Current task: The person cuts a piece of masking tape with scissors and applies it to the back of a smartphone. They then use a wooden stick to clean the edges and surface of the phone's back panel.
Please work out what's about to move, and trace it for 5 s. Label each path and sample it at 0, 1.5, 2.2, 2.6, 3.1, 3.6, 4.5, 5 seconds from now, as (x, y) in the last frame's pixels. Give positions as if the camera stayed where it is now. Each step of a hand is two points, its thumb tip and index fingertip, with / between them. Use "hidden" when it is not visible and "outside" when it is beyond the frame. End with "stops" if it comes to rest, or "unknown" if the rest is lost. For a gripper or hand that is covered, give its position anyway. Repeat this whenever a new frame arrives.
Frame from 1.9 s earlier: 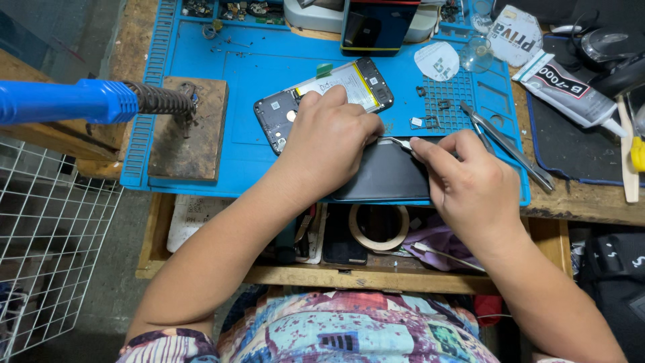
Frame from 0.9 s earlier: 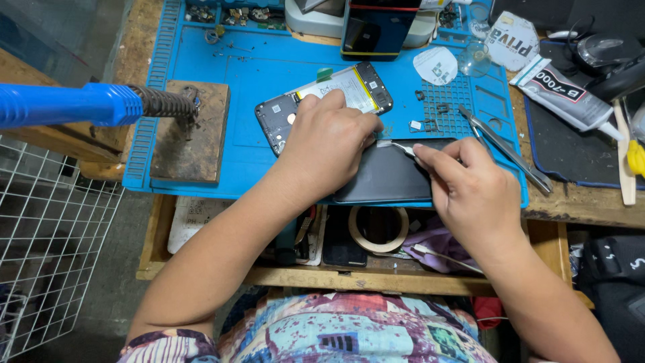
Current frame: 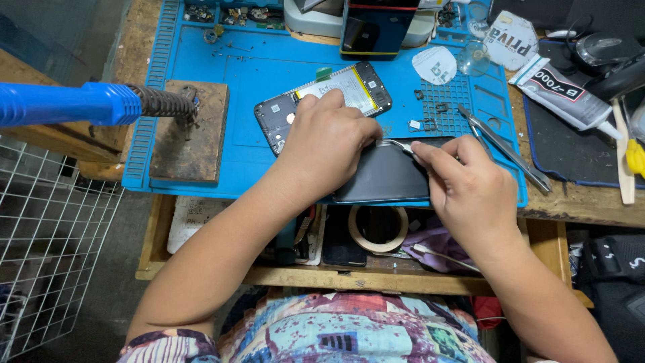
curved metal tweezers: (406, 148) (395, 150) (396, 147) (401, 151) (403, 152) (428, 160) (552, 186) (462, 133)
left hand: (362, 139)/(372, 141) (362, 138)/(371, 139) (361, 139)/(371, 138) (363, 138)/(372, 139) (360, 140)/(370, 140) (360, 140)/(372, 141) (356, 213)/(350, 136) (358, 215)/(350, 139)
right hand: (424, 161)/(414, 148) (420, 167)/(404, 152) (423, 166)/(404, 150) (426, 167)/(408, 152) (426, 167)/(410, 154) (451, 173)/(440, 158) (535, 188)/(554, 186) (466, 126)/(479, 128)

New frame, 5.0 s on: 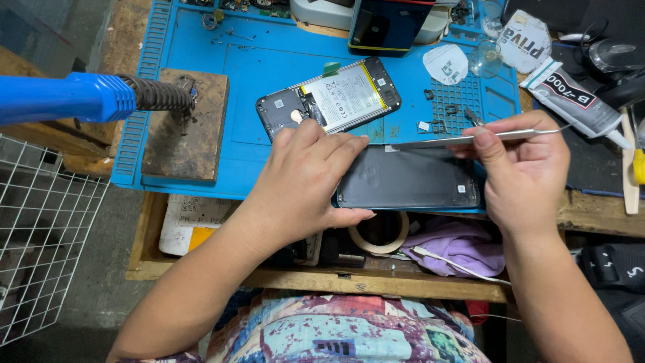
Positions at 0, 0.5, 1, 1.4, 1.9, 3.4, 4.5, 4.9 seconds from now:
curved metal tweezers: (478, 139) (479, 135) (483, 138) (553, 150) (551, 150) (500, 159) stops
phone back cover: (406, 176) (406, 175) (405, 178) (408, 170) (398, 166) stops
masking tape roll: (378, 227) (378, 227) (378, 227) (378, 227) (378, 227) (378, 227) (417, 250) (443, 254)
left hand: (366, 220)/(362, 141) (365, 217)/(363, 142) (363, 221)/(364, 142) (372, 220)/(368, 135) (353, 189)/(358, 151) (328, 282)/(317, 277) (316, 251)/(317, 248) (311, 251)/(307, 248)
right hand: (482, 132)/(495, 135) (477, 132)/(491, 133) (476, 132)/(491, 132) (539, 159)/(556, 153) (543, 176)/(535, 161) (398, 290)/(396, 276) (453, 286)/(435, 266) (459, 292)/(444, 261)

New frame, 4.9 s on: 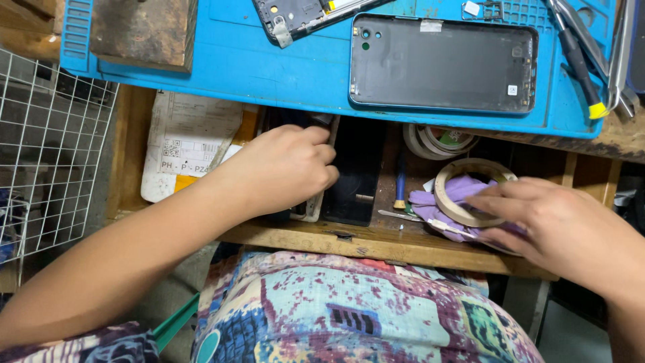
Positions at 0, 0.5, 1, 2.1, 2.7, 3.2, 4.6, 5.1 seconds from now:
phone back cover: (443, 65) (443, 65) (443, 65) (443, 65) (443, 65) (443, 65) (440, 65) (500, 47)
dark blue smartphone: (355, 171) (346, 174) (350, 174) (540, 186) (561, 169) (470, 213) (358, 159) (356, 161)
left hand: (312, 181)/(308, 177) (296, 166)/(305, 159) (294, 163)/(301, 152) (366, 241)/(349, 251) (365, 255)/(343, 255) (268, 178)/(287, 167) (351, 138)/(359, 113) (369, 83)/(358, 71)
right hand: (482, 235)/(470, 200) (358, 198)/(362, 110) (369, 176)/(383, 114) (605, 231)/(600, 223) (616, 232)/(613, 223) (551, 237)/(563, 224) (364, 215)/(345, 201) (366, 218)/(335, 201)

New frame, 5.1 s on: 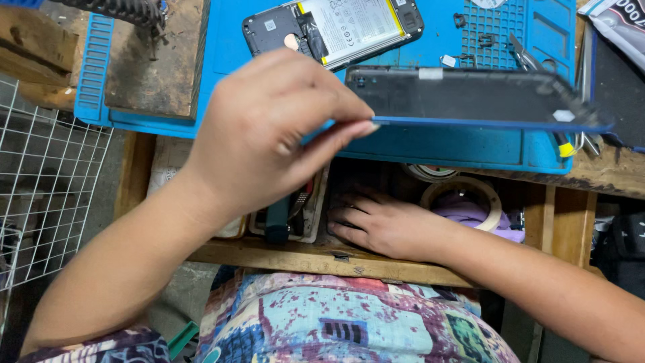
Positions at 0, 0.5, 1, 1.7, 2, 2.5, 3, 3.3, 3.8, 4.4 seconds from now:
phone back cover: (469, 98) (423, 112) (423, 118) (440, 129) (513, 118) (474, 115) (414, 124) stops
opened phone with exposed battery: (333, 30) (333, 30) (333, 30) (336, 7) outside (339, 24) (316, 72) stops
masking tape roll: (461, 207) (461, 207) (461, 207) (461, 207) (461, 207) (461, 207) (461, 207) (458, 204) (485, 201) (476, 195)
purple cloth: (474, 218) (474, 218) (474, 218) (474, 218) (474, 218) (474, 218) (474, 218) (438, 223) (473, 224) (466, 206)
left hand: (362, 127)/(352, 119) (352, 152)/(351, 144) (343, 120)/(331, 44) (334, 49)/outside (340, 21)/outside (335, 67)/outside (363, 249)/(393, 235) (324, 241)/(320, 235) (333, 247)/(333, 242) (340, 231)/(338, 223)
right hand: (363, 240)/(334, 224) (365, 243)/(333, 227) (406, 207)/(403, 192) (483, 167)/(486, 161) (556, 175)/(558, 164) (522, 160)/(526, 151) (473, 180)/(465, 174) (434, 249)/(416, 234) (446, 220)/(428, 208) (442, 266)/(410, 248)

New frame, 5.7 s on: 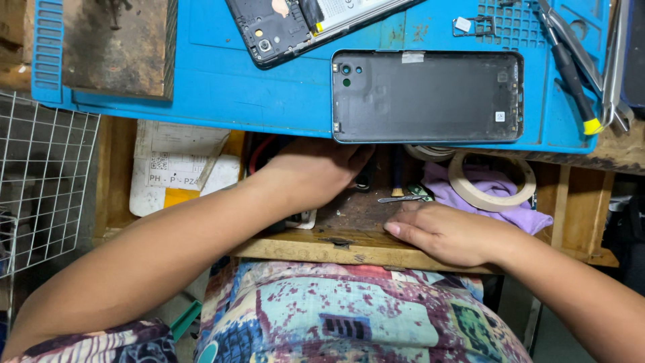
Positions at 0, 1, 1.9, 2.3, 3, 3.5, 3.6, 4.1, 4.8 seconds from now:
purple cloth: (486, 198) (486, 198) (486, 198) (486, 198) (486, 198) (486, 198) (486, 198) (475, 195) (464, 193)
teal lighter: (268, 184) (268, 184) (268, 184) (268, 184) (263, 203) (267, 199) (267, 198) (269, 195) (277, 175)
left hand: (344, 172)/(370, 145) (340, 211)/(330, 210) (260, 173)/(286, 151) (265, 182)/(268, 171) (254, 199)/(260, 188) (298, 192)/(288, 175) (291, 171)/(268, 173) (284, 162)/(258, 153) (342, 209)/(338, 203)
right hand: (394, 230)/(396, 236) (408, 234)/(402, 210) (341, 174)/(347, 117) (336, 159)/(327, 129) (311, 155)/(288, 145) (311, 147)/(292, 121) (312, 148)/(289, 121) (394, 195)/(358, 172) (473, 229)/(463, 186)

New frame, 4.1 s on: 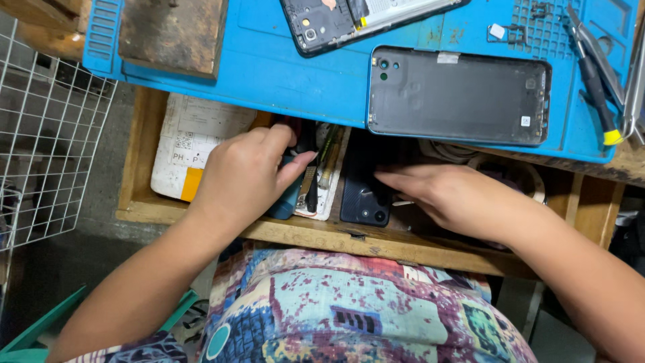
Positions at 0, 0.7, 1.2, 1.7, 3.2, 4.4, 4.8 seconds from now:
masking tape roll: (506, 183) (510, 178) (545, 187) outside (607, 223) hidden (528, 177)
purple cloth: (491, 197) (480, 202) (544, 221) (641, 257) (578, 241) (489, 223) (471, 212)
teal lighter: (287, 192) (317, 165) stops
small green circuit board: (440, 198) (440, 198) (440, 198) (494, 236) (474, 240) (439, 226) (439, 226)
left hand: (310, 159)/(285, 148) (361, 210)/(357, 203) (406, 222)/(405, 214) (457, 217)/(457, 213) (453, 250)/(439, 241) (397, 159)/(396, 128) (385, 164)/(383, 159)
right hand: (413, 199)/(379, 174) (486, 239)/(479, 195) (549, 234)/(563, 217) (629, 243)/outside (577, 241)/(621, 257) (451, 195)/(494, 194) (435, 181)/(441, 123)

